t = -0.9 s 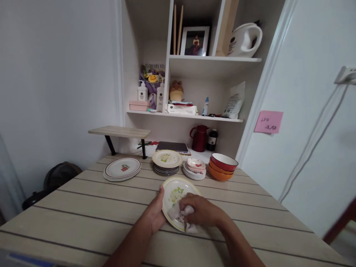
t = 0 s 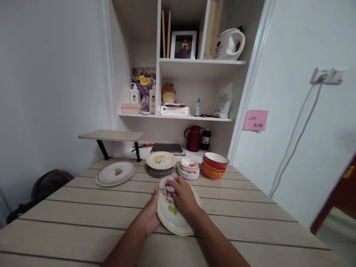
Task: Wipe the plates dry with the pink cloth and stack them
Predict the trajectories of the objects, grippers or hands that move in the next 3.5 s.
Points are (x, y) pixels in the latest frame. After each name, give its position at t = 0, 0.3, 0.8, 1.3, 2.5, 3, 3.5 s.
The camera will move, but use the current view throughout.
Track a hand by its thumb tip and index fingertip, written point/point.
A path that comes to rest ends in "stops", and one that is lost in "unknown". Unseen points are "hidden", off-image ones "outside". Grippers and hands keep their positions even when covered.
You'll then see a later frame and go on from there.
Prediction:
pale pink cloth: (166, 187) (184, 197) (165, 187) (171, 217) (175, 182) (160, 204) (183, 214)
left hand: (163, 188)/(176, 188) (158, 189)/(172, 189) (159, 187)/(173, 188) (158, 188)/(175, 191) stops
right hand: (173, 194)/(167, 187) (187, 197)/(182, 192) (172, 193)/(167, 186) (173, 217)/(169, 212) (183, 190)/(178, 185) (165, 203)/(158, 197) (188, 214)/(182, 211)

